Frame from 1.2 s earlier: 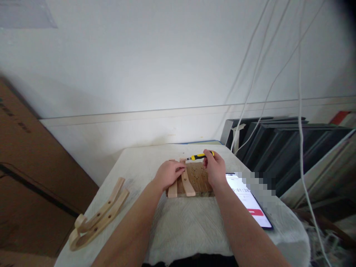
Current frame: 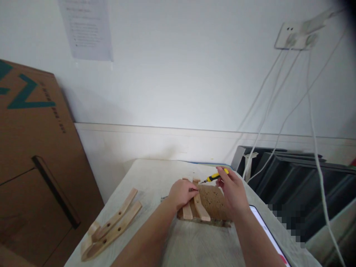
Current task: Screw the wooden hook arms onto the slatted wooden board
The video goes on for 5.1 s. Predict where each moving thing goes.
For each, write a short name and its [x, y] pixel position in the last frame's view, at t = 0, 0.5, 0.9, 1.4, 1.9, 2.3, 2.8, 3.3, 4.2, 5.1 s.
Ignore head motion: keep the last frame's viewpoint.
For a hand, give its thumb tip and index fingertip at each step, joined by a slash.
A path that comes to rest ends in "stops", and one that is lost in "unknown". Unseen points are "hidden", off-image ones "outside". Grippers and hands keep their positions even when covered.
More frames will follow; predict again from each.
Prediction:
yellow and black screwdriver: [214, 177] [204, 176] [206, 178] [205, 173] [201, 175] [201, 174] [201, 175] [202, 173] [204, 174] [205, 174]
right hand: [219, 167]/[217, 168] [209, 174]/[202, 171] [209, 176]/[204, 173] [210, 170]/[202, 168] [199, 169]/[196, 167] [206, 170]/[199, 171] [199, 170]/[200, 171] [203, 166]/[199, 162] [206, 166]/[202, 167] [210, 168]/[202, 171]

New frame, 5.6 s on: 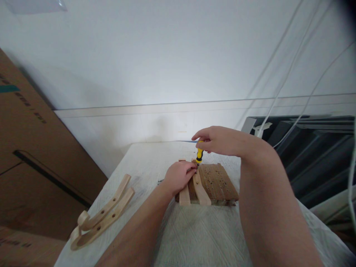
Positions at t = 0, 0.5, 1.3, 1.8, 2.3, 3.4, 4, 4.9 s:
left hand: [196, 170]/[198, 170] [197, 170]/[196, 172] [199, 171]/[196, 174] [197, 178]/[197, 175] [200, 178]/[196, 175] [203, 172]/[197, 174] stops
right hand: [198, 146]/[192, 143] [200, 150]/[195, 152] [197, 149]/[197, 155] [199, 149]/[199, 153] [199, 148]/[198, 152] [197, 147]/[198, 146] [198, 146]/[204, 148] [199, 146]/[193, 144]

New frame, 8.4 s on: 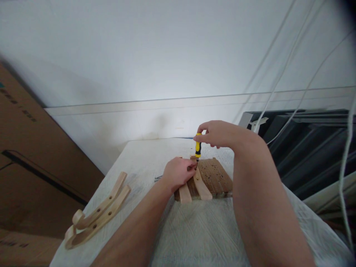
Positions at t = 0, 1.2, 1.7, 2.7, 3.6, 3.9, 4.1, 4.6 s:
yellow and black screwdriver: [198, 149] [205, 156] [205, 157] [204, 155] [199, 158] [195, 154] [195, 154] [202, 150]
curved wooden hook arm: [199, 180] [199, 182] [199, 184] [195, 181] [194, 185] [196, 183] stops
left hand: [195, 168]/[193, 171] [200, 177]/[199, 182] [199, 180]/[202, 182] [193, 174]/[196, 176] [196, 182]/[196, 183] [194, 178]/[197, 182] [194, 180]/[198, 182] [199, 179]/[202, 176]
right hand: [194, 140]/[199, 140] [206, 145]/[212, 150] [205, 149]/[213, 153] [206, 149]/[212, 152] [199, 148]/[203, 154] [192, 146]/[192, 152] [190, 146]/[190, 151] [199, 139]/[200, 149]

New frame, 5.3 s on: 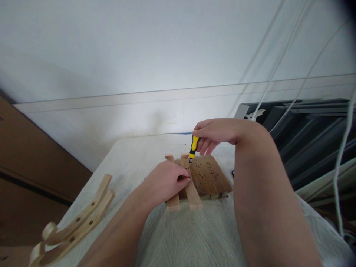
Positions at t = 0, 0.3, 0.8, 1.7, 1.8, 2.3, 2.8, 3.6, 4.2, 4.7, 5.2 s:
yellow and black screwdriver: [194, 148] [191, 148] [191, 146] [191, 155] stops
right hand: [190, 136]/[190, 146] [188, 135]/[187, 146] [189, 132]/[187, 140] [196, 149]/[197, 155] [197, 150]/[196, 155] [193, 151]/[192, 156] [192, 152]/[194, 154] [195, 144]/[184, 141] [192, 146]/[190, 148] [192, 146]/[188, 147] [194, 148]/[194, 152]

